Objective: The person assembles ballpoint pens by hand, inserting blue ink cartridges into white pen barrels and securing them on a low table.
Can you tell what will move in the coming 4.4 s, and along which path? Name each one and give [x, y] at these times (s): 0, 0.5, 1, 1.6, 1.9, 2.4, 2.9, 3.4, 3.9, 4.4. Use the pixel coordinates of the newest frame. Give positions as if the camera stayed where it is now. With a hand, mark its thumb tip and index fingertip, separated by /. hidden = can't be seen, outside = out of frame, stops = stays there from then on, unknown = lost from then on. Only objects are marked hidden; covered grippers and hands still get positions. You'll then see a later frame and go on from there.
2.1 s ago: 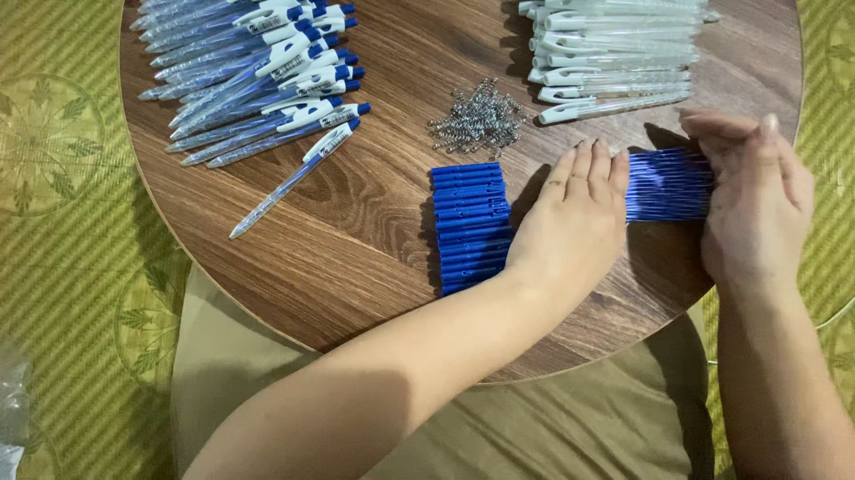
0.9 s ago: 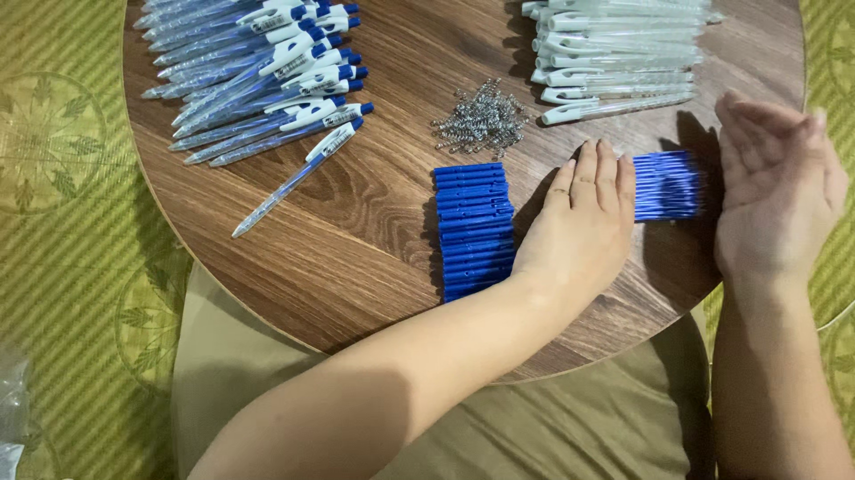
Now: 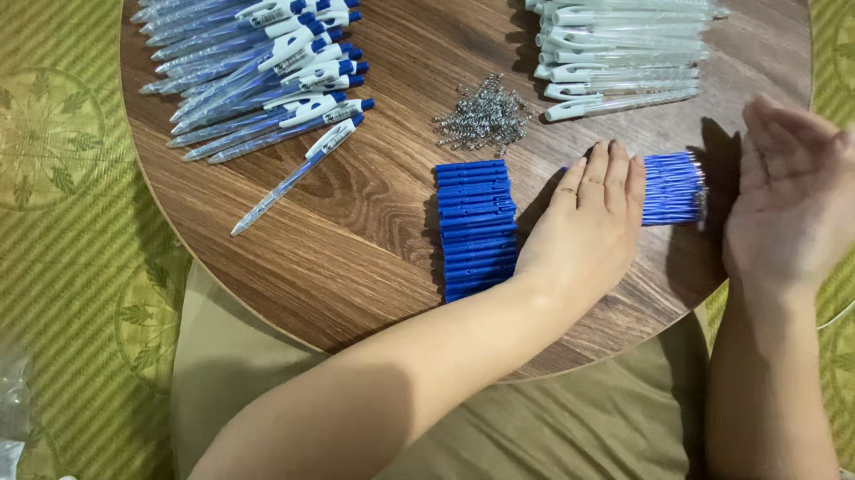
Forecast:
bunch of blue ink refills: [651, 189] [632, 200] stops
clear pen with white clip: [297, 173] [297, 173] [298, 175] [444, 311] [506, 306] [535, 287] [616, 242] [661, 204] [603, 110] outside
blue ink refill: hidden hidden hidden hidden hidden hidden [468, 257] [447, 215] [397, 181] [396, 180]
blue pen plunger: hidden hidden hidden hidden hidden hidden [393, 264] [330, 238] [291, 217] [288, 219]
left hand: [623, 210]/[637, 158] [623, 208]/[611, 101] [316, 191]/[272, 174] [480, 334]/[472, 311] [374, 301]/[360, 261] [415, 321]/[424, 305] [327, 258]/[352, 278] [260, 233]/[288, 254] [223, 219]/[253, 242] [223, 222]/[253, 244]
right hand: [843, 138]/[785, 119] [840, 141]/[793, 123] [822, 150]/[795, 126] [538, 376]/[527, 347] [620, 306]/[626, 363] [650, 266]/[616, 265] [741, 231]/[696, 237] [781, 203]/[738, 208] [696, 101]/[665, 105] [752, 18]/[793, 20]

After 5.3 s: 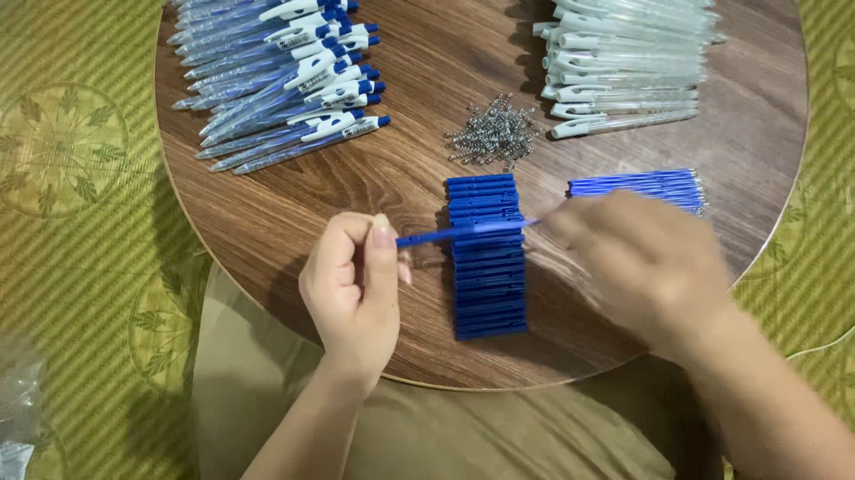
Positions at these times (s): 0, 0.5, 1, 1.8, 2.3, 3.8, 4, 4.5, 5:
clear pen with white clip: [311, 145] [311, 145] [311, 145] [325, 158] [482, 276] [616, 214] [628, 193] [631, 177] [639, 186]
blue ink refill: [501, 227] [653, 198] [658, 199] hidden hidden hidden hidden hidden hidden
blue pen plunger: [430, 237] [498, 237] [483, 243] [486, 240] hidden hidden hidden hidden hidden
blue ink refill: hidden hidden hidden hidden hidden [459, 226] [448, 215] [365, 204] [421, 249]
blue pen plunger: hidden hidden hidden hidden hidden [392, 256] [369, 238] [286, 216] [324, 243]
left hand: [380, 225]/[393, 254] [471, 234]/[462, 242] [464, 251]/[454, 241] [309, 176]/[287, 178] [448, 272]/[440, 257] [361, 217]/[386, 252] [335, 212]/[360, 235] [275, 203]/[306, 229] [336, 215]/[357, 256]
right hand: [576, 228]/[552, 217] [703, 188]/[690, 190] [694, 193]/[680, 193] [658, 213]/[659, 217] [589, 297]/[561, 307] [716, 201]/[699, 203] [727, 184]/[705, 189] [741, 178]/[725, 189] [499, 226]/[479, 224]

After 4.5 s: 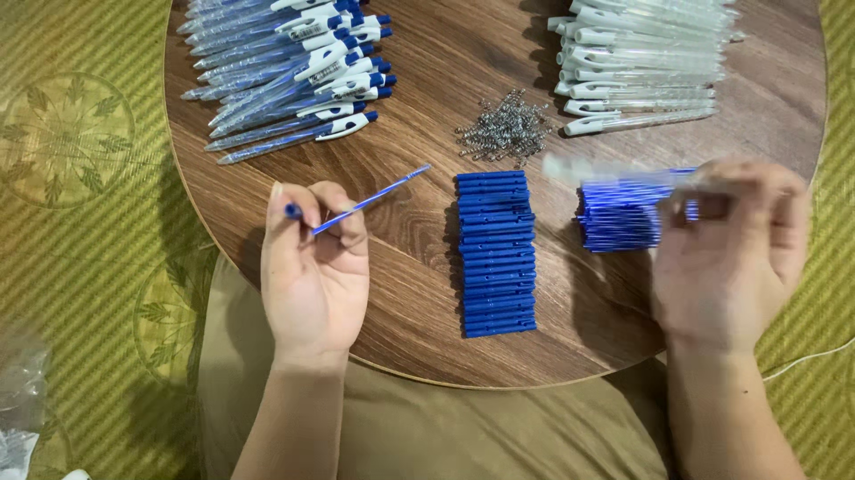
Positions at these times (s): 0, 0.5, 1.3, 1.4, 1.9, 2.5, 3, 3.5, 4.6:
clear pen with white clip: [641, 176] [651, 185] [660, 91] [661, 83] [643, 125] stops
blue ink refill: [371, 200] [427, 247] [402, 196] [401, 197] [393, 197] [508, 242] [650, 210] hidden hidden
blue pen plunger: [293, 211] [330, 238] [274, 210] [275, 210] [269, 211] [446, 238] [498, 209] [492, 213] [487, 209]
left hand: [282, 198]/[312, 224] [343, 210]/[363, 252] [301, 198]/[317, 230] [300, 198]/[316, 230] [296, 201]/[311, 233] [434, 213]/[448, 252] [473, 213]/[465, 218] [468, 223]/[462, 212] [306, 144]/[302, 129]
right hand: [755, 179]/[738, 190] [507, 224]/[487, 222] [612, 35]/[594, 54] outside/[683, 5] [677, 111]/[686, 85] [555, 239]/[543, 223] [691, 217]/[677, 218] [799, 149]/[812, 118] [820, 162]/[808, 134]

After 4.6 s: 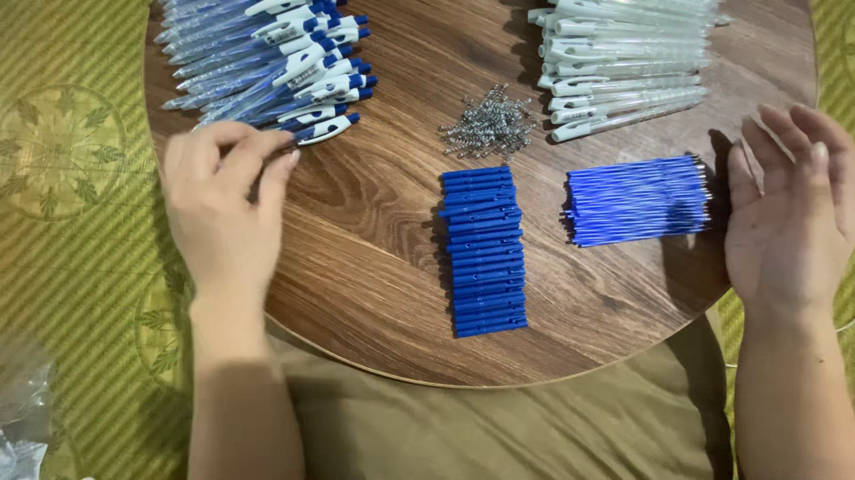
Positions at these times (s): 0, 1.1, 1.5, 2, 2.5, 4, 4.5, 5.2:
clear pen with white clip: [283, 143] [449, 320] [569, 313] [625, 259] [666, 216] [716, 164] [679, 110] [651, 69]
blue ink refill: hidden hidden hidden [474, 280] [448, 221] [488, 216] [637, 202] hidden
blue pen plunger: hidden hidden hidden [384, 298] [343, 264] [412, 241] [485, 219] [485, 219]
left hand: [289, 149]/[284, 135] [396, 322]/[397, 300] [438, 355]/[442, 342] [332, 299]/[353, 349] [291, 270]/[320, 317] [361, 238]/[394, 288] [461, 230]/[469, 209] [453, 232]/[466, 206]
right hand: [812, 146]/[800, 117] [546, 345]/[542, 355] [683, 288]/[647, 290] [747, 245]/[717, 253] [784, 215]/[754, 219] [559, 207]/[527, 199] [672, 206]/[660, 205] [697, 75]/[713, 48]

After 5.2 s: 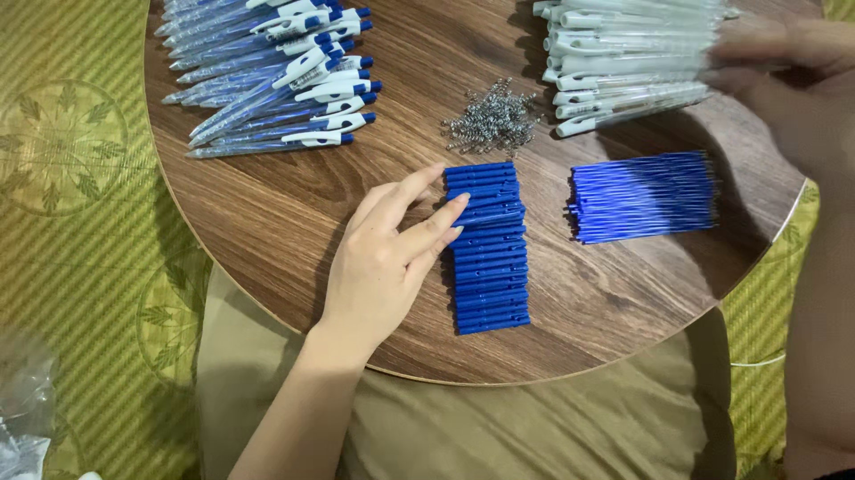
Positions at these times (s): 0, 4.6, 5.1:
clear pen with white clip: hidden [284, 246] [499, 358]
left hand: [454, 226]/[467, 201] [371, 248]/[357, 233] [369, 394]/[430, 368]
right hand: [701, 69]/[717, 42] outside/[586, 454] [603, 400]/[527, 358]

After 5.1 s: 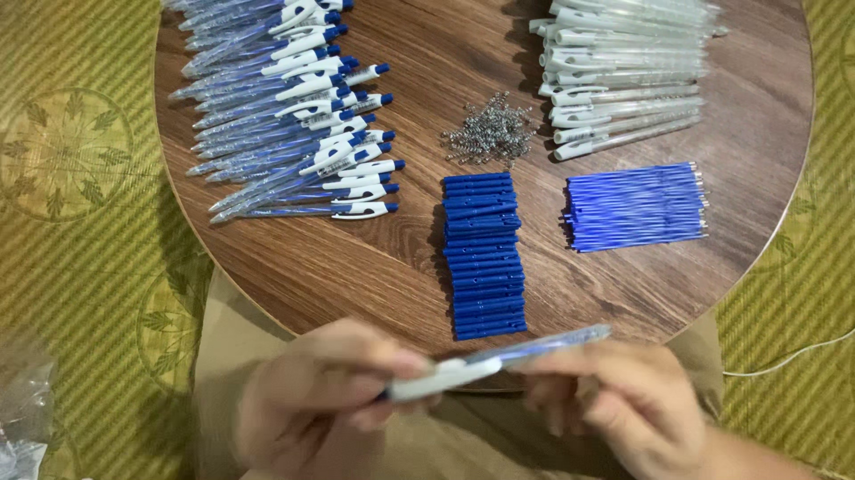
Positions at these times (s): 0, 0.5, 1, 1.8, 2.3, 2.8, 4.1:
clear pen with white clip: [494, 361] [522, 305] [520, 279] [595, 242] [612, 161] [687, 131] hidden
blue ink refill: hidden hidden hidden [438, 257] [431, 171] [441, 137] [627, 173]
blue pen plunger: hidden hidden hidden [364, 293] [357, 207] [408, 155] [469, 206]
left hand: [368, 395]/[428, 371] [408, 314]/[419, 311] [384, 260]/[402, 267] [334, 244]/[371, 284] [316, 188]/[351, 208] [361, 118]/[400, 137] [424, 198]/[419, 210]
right hand: [594, 403]/[521, 362] [640, 286]/[614, 316] [634, 289]/[636, 283] [695, 228]/[689, 232] [719, 173]/[722, 179] [806, 157]/[803, 146] [642, 174]/[645, 169]

